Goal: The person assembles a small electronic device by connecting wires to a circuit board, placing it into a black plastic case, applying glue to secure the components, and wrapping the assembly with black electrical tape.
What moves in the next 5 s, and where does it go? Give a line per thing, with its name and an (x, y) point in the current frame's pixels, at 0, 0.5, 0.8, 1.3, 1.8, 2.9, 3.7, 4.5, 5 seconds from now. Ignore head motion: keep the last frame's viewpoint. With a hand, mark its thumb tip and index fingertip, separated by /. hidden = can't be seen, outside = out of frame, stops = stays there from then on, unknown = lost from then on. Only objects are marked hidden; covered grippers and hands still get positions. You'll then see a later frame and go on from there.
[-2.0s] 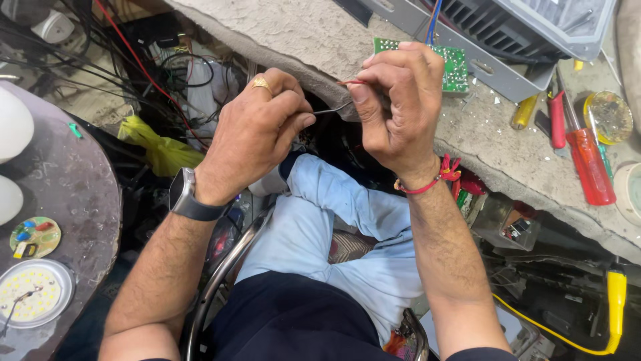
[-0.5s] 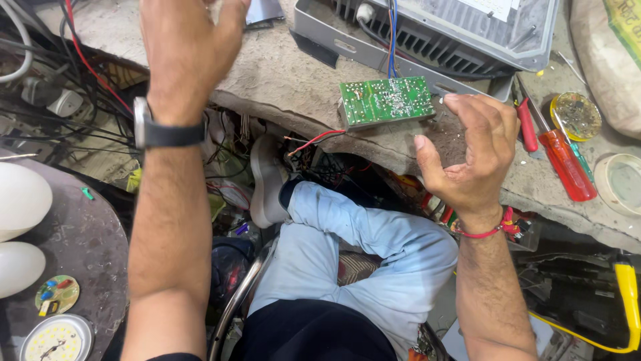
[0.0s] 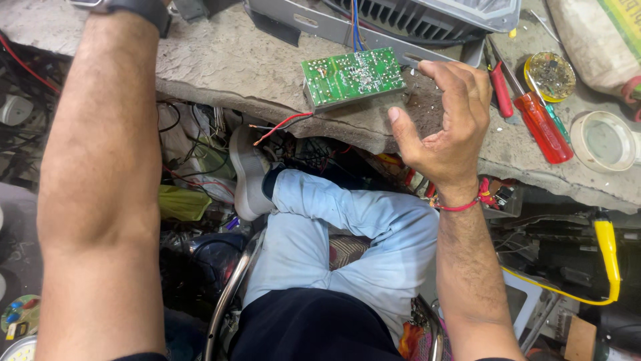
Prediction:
green circuit board with wires: (353, 78) (353, 78) (353, 78) (365, 80) (302, 46) (305, 45) (321, 35) (350, 68) (349, 86)
black plastic case: hidden (243, 37) (201, 42) (499, 94) (443, 99) (443, 85) (386, 129) (475, 57) (406, 86)
right hand: (395, 110)/(425, 74) (391, 112)/(418, 82) (395, 107)/(433, 66) (481, 113)/(515, 90) (416, 116)/(468, 83) (450, 104)/(476, 79) (353, 152)/(396, 114) (546, 38)/(485, 18) (396, 80)/(415, 59)

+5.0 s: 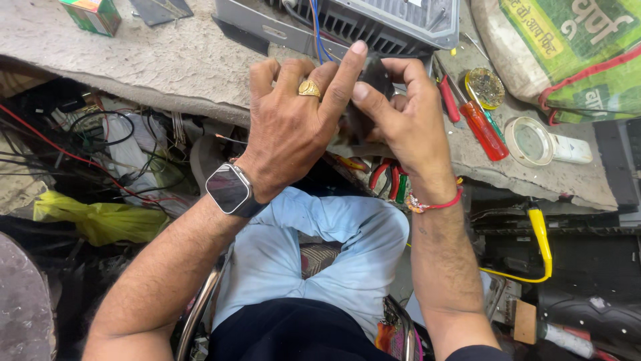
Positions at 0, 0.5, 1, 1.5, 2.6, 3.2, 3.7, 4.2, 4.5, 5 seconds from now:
green circuit board with wires: (321, 92) (321, 109) (304, 88) (295, 84) (290, 87) stops
black plastic case: (371, 92) (354, 99) (346, 91) (342, 84) (330, 81) stops
small flat black plastic cover piece: (161, 8) (161, 8) (161, 8) (161, 8) (161, 8) (169, 4) (240, 36) (285, 79) (280, 73) (258, 55)
left hand: (333, 103)/(348, 50) (309, 121)/(316, 41) (291, 114)/(269, 49) (293, 122)/(265, 44) (201, 89)/(175, 40) (165, 7)/(144, 5) (213, 19)/(199, 28) (288, 66)/(265, 53) (296, 84)/(280, 24) (257, 34)/(245, 30)
right hand: (362, 87)/(376, 69) (371, 121)/(381, 53) (357, 124)/(356, 63) (352, 118)/(350, 70) (380, 97)/(400, 76) (441, 113)/(444, 104) (457, 115)/(467, 102) (438, 112)/(446, 101) (435, 108)/(444, 100) (404, 106)/(416, 93)

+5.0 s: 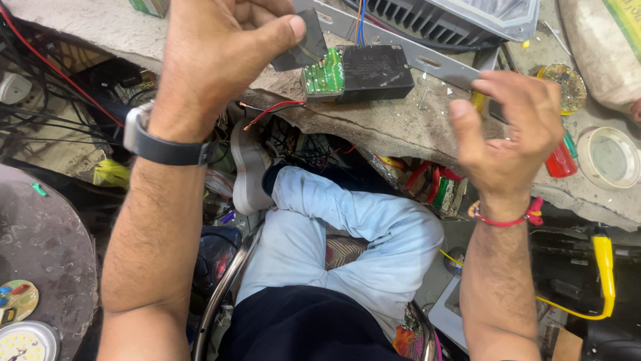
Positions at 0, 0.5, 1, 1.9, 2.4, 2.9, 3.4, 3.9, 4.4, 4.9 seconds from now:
black plastic case: (377, 72) (372, 73) (368, 73) (367, 71) (362, 72) (362, 72) (377, 73) stops
small flat black plastic cover piece: (299, 42) (310, 68) (323, 66) (328, 66) (330, 67) (333, 72) (324, 70) stops
left hand: (300, 19)/(289, 14) (301, 44)/(293, 30) (321, 59)/(305, 30) (335, 100)/(328, 63) (338, 101)/(331, 57) (336, 100)/(334, 53) (332, 103)/(310, 7) (291, 111)/(255, 3) (284, 79)/(246, 13) (164, 226)/(99, 202)
right hand: (460, 103)/(476, 90) (354, 112)/(375, 60) (353, 114)/(375, 58) (361, 102)/(354, 66) (354, 104)/(347, 64) (353, 105)/(347, 60) (374, 97)/(415, 16) (490, 82)/(507, 68) (478, 99)/(491, 88) (490, 98)/(505, 89)

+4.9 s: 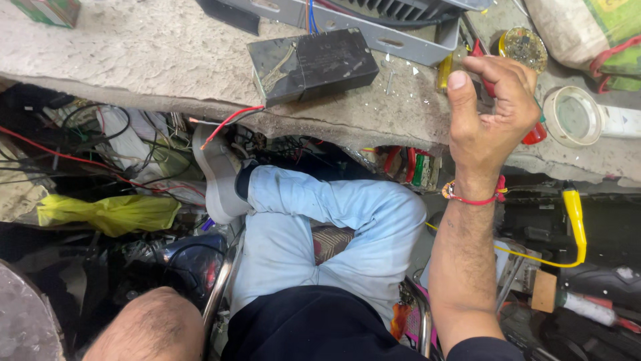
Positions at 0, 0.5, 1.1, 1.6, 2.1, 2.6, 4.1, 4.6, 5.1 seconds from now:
left hand: (119, 274)/(27, 266) outside (194, 360)/(245, 264) (321, 342)/(301, 285) (315, 340)/(325, 233) (316, 332)/(296, 199) (335, 349)/(318, 215) outside/(319, 218) (323, 357)/(323, 211)
right hand: (453, 71)/(466, 60) (452, 70)/(466, 61) (444, 121)/(448, 101) (282, 294)/(294, 237) (288, 264)/(282, 221) (285, 247)/(301, 213) (291, 263)/(302, 215) (288, 267)/(299, 218) (292, 264)/(297, 209)

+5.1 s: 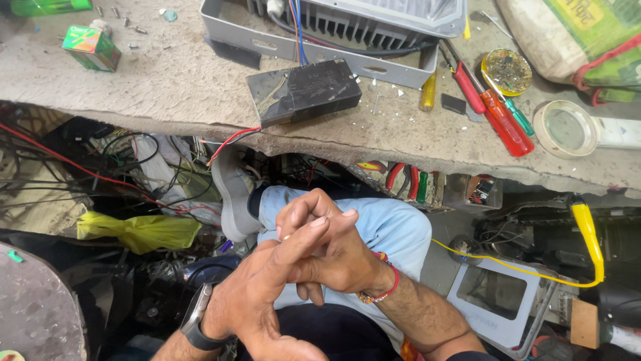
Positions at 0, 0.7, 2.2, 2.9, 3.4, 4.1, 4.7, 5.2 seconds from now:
green circuit board with wires: hidden hidden (398, 51) (388, 88) (250, 99) (244, 99) (239, 99) (243, 121)
black plastic case: (324, 88) (310, 89) (392, 69) (364, 96) (276, 99) (292, 88) (296, 80) (293, 85)
small flat black plastic cover piece: (270, 95) (270, 95) hidden hidden hidden hidden (251, 108) (242, 101)
left hand: outside/(314, 222) (240, 115)/(190, 49) (380, 123)/(355, 39) (349, 104)/(372, 49) (280, 116)/(287, 102) (229, 171)/(238, 139) (266, 141)/(239, 88) (260, 134)/(239, 91)
right hand: (289, 273)/(296, 222) (305, 137)/(275, 83) (415, 57)/(408, 18) (402, 130)/(424, 67) (293, 155)/(311, 108) (251, 135)/(231, 112) (276, 143)/(262, 87) (298, 118)/(305, 79)

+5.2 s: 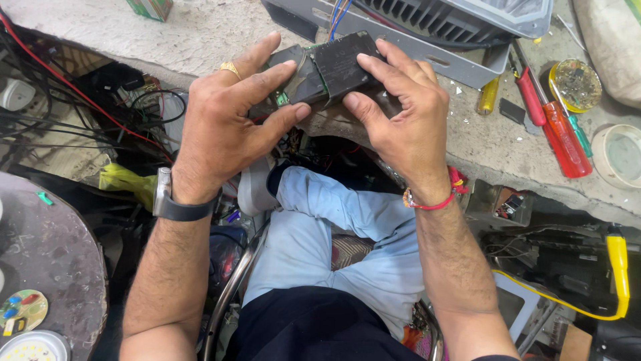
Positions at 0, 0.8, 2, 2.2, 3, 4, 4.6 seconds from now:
left hand: (306, 112)/(292, 62) (302, 112)/(288, 75) (303, 108)/(290, 76) (302, 111)/(289, 78) stops
right hand: (346, 102)/(362, 60) (329, 106)/(337, 66) (327, 110)/(335, 67) (329, 110)/(336, 67) (322, 117)/(322, 76) (313, 121)/(313, 75) (322, 107)/(316, 73)

